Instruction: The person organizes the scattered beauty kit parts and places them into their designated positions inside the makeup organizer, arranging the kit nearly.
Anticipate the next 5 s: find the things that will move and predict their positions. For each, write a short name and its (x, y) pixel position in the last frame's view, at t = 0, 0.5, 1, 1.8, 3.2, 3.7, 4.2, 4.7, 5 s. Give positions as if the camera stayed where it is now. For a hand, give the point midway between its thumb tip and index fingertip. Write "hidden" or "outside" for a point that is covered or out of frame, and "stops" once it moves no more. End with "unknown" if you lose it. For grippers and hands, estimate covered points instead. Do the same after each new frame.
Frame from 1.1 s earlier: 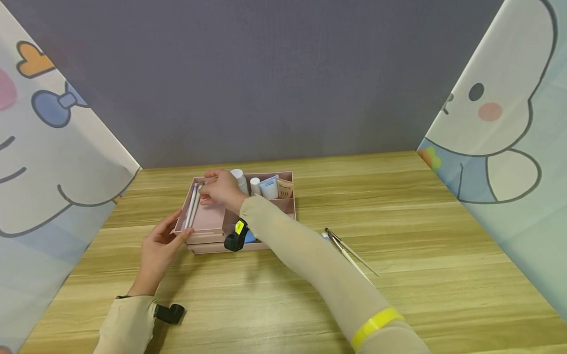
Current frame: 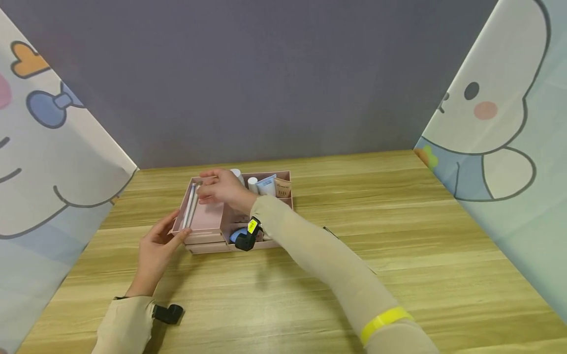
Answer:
right hand: (191, 185) (199, 183) (215, 183) (248, 187) (314, 208) (331, 219) (339, 234) (340, 243) (341, 246)

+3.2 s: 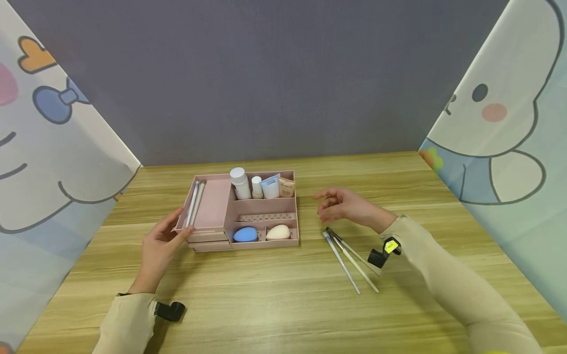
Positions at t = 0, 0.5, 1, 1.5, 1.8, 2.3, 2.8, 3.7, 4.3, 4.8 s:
beige makeup brush with dark ferrule: (353, 253) (353, 253) (353, 253) (353, 253) (354, 252) (354, 252) (354, 252) (345, 241) (334, 236) (321, 233)
right hand: (319, 208) (335, 220) (343, 235) (344, 244) (345, 247) (345, 246) (345, 247) (337, 234) (326, 228) (313, 222)

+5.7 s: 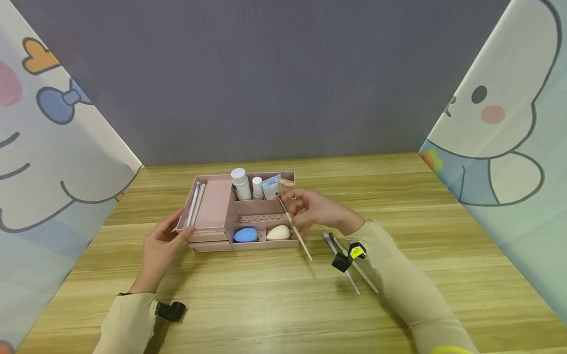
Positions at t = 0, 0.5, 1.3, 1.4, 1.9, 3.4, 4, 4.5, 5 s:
beige makeup brush with dark ferrule: (294, 227) (281, 225) (257, 223) (254, 222) (242, 217) (216, 195) (209, 193) (207, 195) (199, 203)
right hand: (287, 215) (272, 212) (251, 206) (248, 206) (238, 203) (213, 181) (206, 181) (204, 184) (205, 185)

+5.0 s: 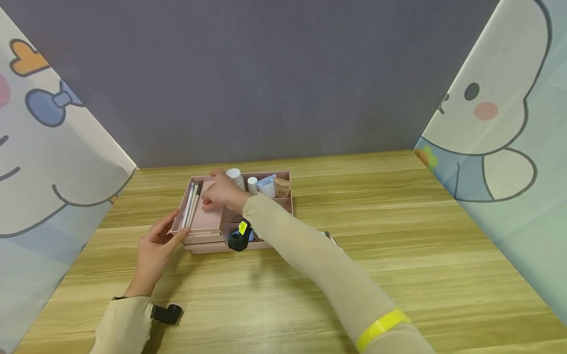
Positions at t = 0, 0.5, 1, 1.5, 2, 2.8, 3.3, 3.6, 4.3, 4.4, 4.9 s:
right hand: (200, 186) (196, 189) (196, 188) (205, 192) (223, 201) (253, 208) (273, 213) (286, 214) (309, 216) (312, 217) (322, 224)

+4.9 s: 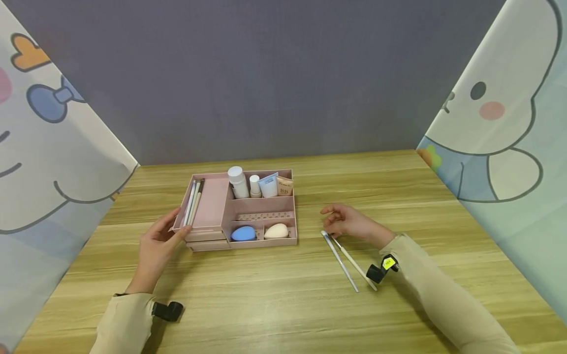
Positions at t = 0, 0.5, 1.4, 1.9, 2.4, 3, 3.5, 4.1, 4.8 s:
cream makeup brush with brown bristles: (352, 260) (352, 260) (354, 262) (353, 262) (355, 260) (344, 247) (333, 238) (319, 231) (300, 226)
right hand: (325, 224) (332, 233) (339, 253) (342, 251) (343, 251) (333, 234) (323, 226) (311, 219) (293, 214)

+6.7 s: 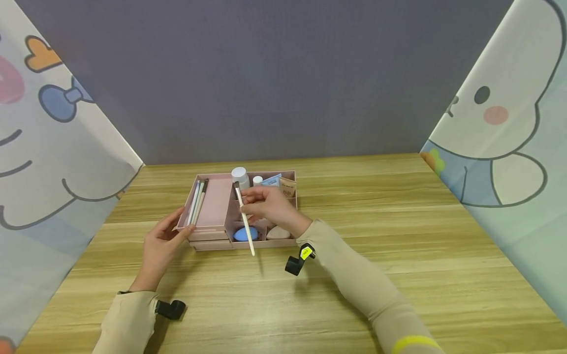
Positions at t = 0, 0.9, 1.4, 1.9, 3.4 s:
cream makeup brush with brown bristles: (245, 218) (221, 203) (209, 193) (208, 193) (205, 201)
right hand: (236, 204) (217, 186) (207, 176) (202, 179) (200, 190)

